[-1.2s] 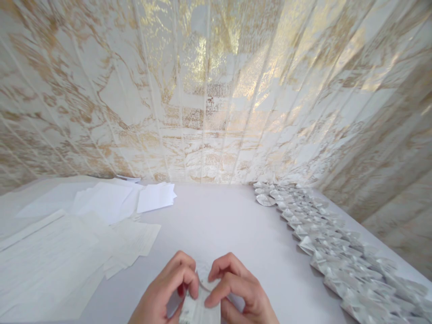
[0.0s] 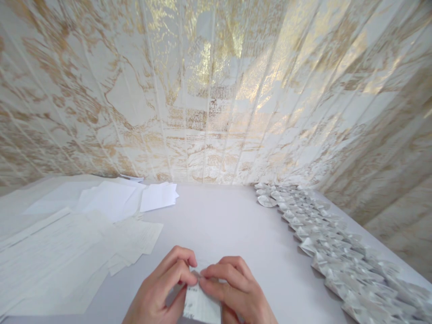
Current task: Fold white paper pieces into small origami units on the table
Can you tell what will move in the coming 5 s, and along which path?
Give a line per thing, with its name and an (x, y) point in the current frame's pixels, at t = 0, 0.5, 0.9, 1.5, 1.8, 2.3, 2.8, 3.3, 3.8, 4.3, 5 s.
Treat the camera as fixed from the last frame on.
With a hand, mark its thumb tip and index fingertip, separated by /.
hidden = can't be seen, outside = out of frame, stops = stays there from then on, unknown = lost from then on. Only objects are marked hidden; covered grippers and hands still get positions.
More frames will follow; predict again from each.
folded white printed paper: (203, 300) (210, 287) (208, 293) (210, 296) (209, 288) (208, 288) (209, 289) (209, 288) (213, 289) (209, 294) (216, 297)
left hand: (187, 279)/(191, 295) (197, 285)/(192, 289) (194, 285)/(209, 277) (192, 299)/(203, 293) (197, 286)/(196, 297) (196, 283)/(197, 293) (194, 278)/(197, 289) (191, 278)/(197, 283) (198, 280)/(219, 260) (195, 290)/(198, 293) unknown
right hand: (220, 297)/(195, 290) (208, 307)/(201, 277) (217, 296)/(208, 254) (220, 308)/(204, 288) (218, 305)/(214, 293) (216, 290)/(216, 290) (220, 278)/(222, 284) (216, 275)/(220, 278) (238, 283)/(221, 269) (214, 287)/(218, 296) (219, 276)/(223, 287)

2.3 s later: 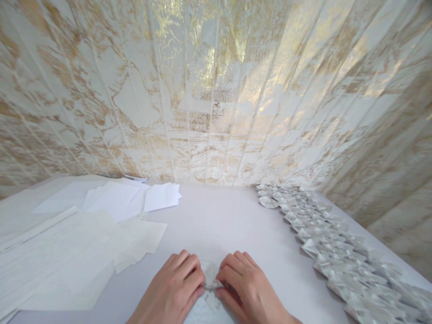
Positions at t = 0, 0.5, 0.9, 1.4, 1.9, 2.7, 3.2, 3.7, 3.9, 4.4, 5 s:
folded white printed paper: (211, 287) (212, 288) (212, 288) (216, 288) (212, 293) (219, 297) (207, 291) (210, 277) (211, 273) (211, 273) (210, 277)
left hand: (199, 283)/(200, 292) (197, 277)/(200, 288) (194, 277)/(201, 282) (201, 279)/(222, 260) (199, 289)/(201, 292) unknown
right hand: (219, 290)/(219, 290) (223, 278)/(225, 283) (219, 274)/(223, 278) (240, 283)/(224, 269) (217, 287)/(221, 295) (222, 275)/(226, 287) (227, 282)/(222, 294) (224, 280)/(222, 285) (226, 280)/(224, 286) (227, 270)/(225, 274) (222, 278)/(212, 273)

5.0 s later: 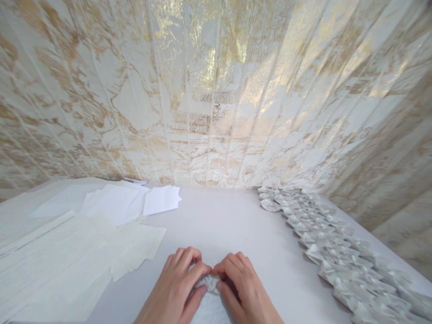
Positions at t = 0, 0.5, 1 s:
folded white printed paper: (211, 284) (217, 291) (217, 300)
left hand: (201, 284)/(211, 280) (204, 294)/(213, 289) (203, 287)/(207, 295)
right hand: (224, 285)/(212, 280) (224, 303)/(212, 281) (218, 323)/(209, 286)

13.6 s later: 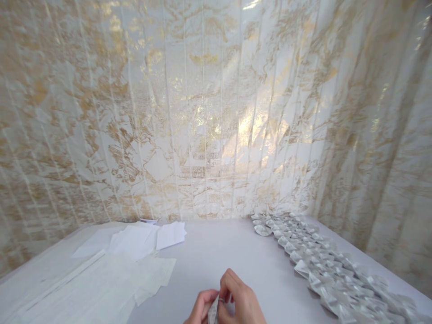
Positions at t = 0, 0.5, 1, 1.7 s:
right hand: (227, 308)/(222, 304) (230, 304)/(224, 295) (227, 313)/(214, 302) (231, 312)/(220, 305)

